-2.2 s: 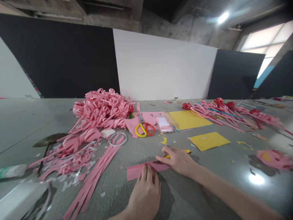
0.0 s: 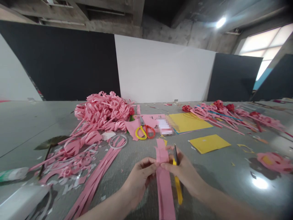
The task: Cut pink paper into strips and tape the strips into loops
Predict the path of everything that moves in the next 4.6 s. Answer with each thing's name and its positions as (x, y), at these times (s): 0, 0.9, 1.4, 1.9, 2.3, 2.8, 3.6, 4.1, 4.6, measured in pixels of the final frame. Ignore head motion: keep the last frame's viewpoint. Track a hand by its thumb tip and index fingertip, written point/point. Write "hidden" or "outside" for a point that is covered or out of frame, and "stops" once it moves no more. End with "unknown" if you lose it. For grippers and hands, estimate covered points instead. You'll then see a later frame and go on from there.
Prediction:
yellow utility knife: (177, 176) (183, 155) (180, 154) (173, 155) (172, 160) stops
wide pink paper strip: (164, 179) (159, 167) (156, 172) (159, 171) stops
left hand: (161, 163)/(159, 166) (147, 165)/(153, 163) (144, 185)/(147, 177) (155, 187)/(154, 175) stops
right hand: (163, 163)/(164, 150) (175, 141)/(179, 141) (178, 141)/(180, 146) (167, 159)/(160, 159) (165, 164)/(155, 161) (164, 165)/(154, 161) (164, 163)/(156, 162) stops

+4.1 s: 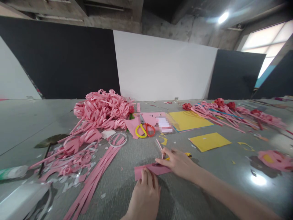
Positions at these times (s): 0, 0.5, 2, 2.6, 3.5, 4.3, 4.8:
yellow utility knife: (173, 158) (172, 158) (177, 157) (181, 152) (176, 178) stops
left hand: (156, 185)/(154, 173) (155, 184)/(154, 173) (154, 185)/(153, 174) (154, 184)/(154, 175) (153, 166)/(156, 166) (153, 165)/(155, 164) (152, 167)/(156, 164)
right hand: (165, 161)/(158, 160) (165, 161)/(157, 160) (169, 159)/(161, 159) (174, 154)/(167, 152) (165, 157)/(165, 161) stops

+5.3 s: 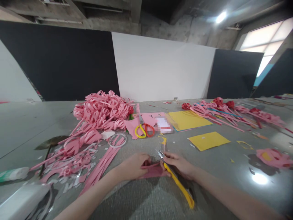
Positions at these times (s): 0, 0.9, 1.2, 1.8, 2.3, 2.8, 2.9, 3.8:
yellow utility knife: (176, 179) (176, 179) (175, 179) (174, 165) (166, 166) (170, 153) (169, 148) (170, 161)
wide pink paper strip: (155, 171) (156, 170) (156, 171) (166, 177) (164, 178) (166, 176) (166, 174) (160, 172)
left hand: (149, 167)/(150, 168) (149, 164)/(150, 163) (145, 184)/(149, 177) (146, 191)/(153, 183) (147, 192)/(153, 184) (146, 192)/(153, 181) (146, 190)/(152, 181) (146, 188)/(153, 178)
right hand: (163, 158)/(163, 162) (163, 158)/(163, 163) (162, 157)/(163, 162) (166, 147)/(167, 154) (162, 168)/(161, 168) (165, 154)/(160, 145) (166, 150)/(161, 144) (165, 165)/(153, 161)

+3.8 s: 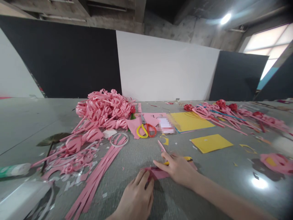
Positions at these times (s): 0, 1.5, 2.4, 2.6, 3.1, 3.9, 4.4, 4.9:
yellow utility knife: (172, 163) (175, 161) (178, 174) (179, 174) (180, 174) (179, 175) (170, 153) (168, 161)
left hand: (148, 189)/(155, 179) (147, 189)/(155, 177) (148, 175)/(154, 166) (153, 171)/(155, 169) (154, 162)/(154, 164) (145, 184)/(150, 183) (145, 185)/(152, 175) (147, 185)/(152, 173)
right hand: (167, 166)/(155, 161) (168, 165)/(159, 162) (168, 151)/(168, 159) (168, 151)/(168, 159) (168, 152)/(168, 160) (167, 153)/(168, 159) (166, 153)/(159, 151) (164, 164)/(150, 161)

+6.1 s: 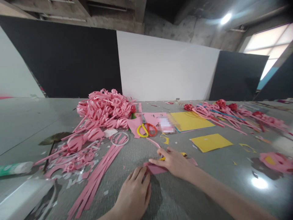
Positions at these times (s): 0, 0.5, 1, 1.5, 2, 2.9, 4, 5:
yellow utility knife: (168, 158) (168, 159) (169, 160) (168, 160) (169, 159) (174, 155) (176, 183) (175, 184)
left hand: (147, 183)/(152, 174) (148, 184)/(152, 173) (148, 184)/(152, 173) (147, 184)/(152, 173) (147, 185)/(152, 173) (145, 183)/(150, 174) (157, 174)/(157, 176) (157, 170)/(155, 176)
right hand: (162, 161)/(150, 160) (163, 163)/(151, 160) (164, 163)/(151, 159) (163, 163)/(151, 160) (164, 162)/(152, 160) (167, 155)/(158, 149) (161, 171)/(160, 159) (160, 174)/(158, 156)

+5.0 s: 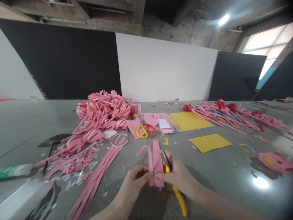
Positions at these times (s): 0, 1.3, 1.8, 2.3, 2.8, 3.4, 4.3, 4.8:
yellow utility knife: (174, 185) (173, 185) (176, 174) (177, 165) (178, 162) (178, 161) (176, 147) (181, 157)
wide pink paper strip: (157, 165) (155, 161) (149, 155) (148, 160) (152, 156) (147, 164) (137, 166) (135, 168)
left hand: (156, 171)/(154, 177) (154, 171)/(158, 171) (155, 177)/(153, 178) (158, 203)/(164, 179) (158, 205)/(164, 178) (154, 194)/(162, 174) (166, 191)/(170, 167) (166, 187)/(168, 165)
right hand: (159, 175)/(157, 157) (158, 172)/(157, 155) (162, 160)/(161, 150) (167, 165)/(160, 153) (171, 159)/(164, 152) (173, 163)/(165, 159) (172, 149)/(168, 150) (170, 162)/(173, 162)

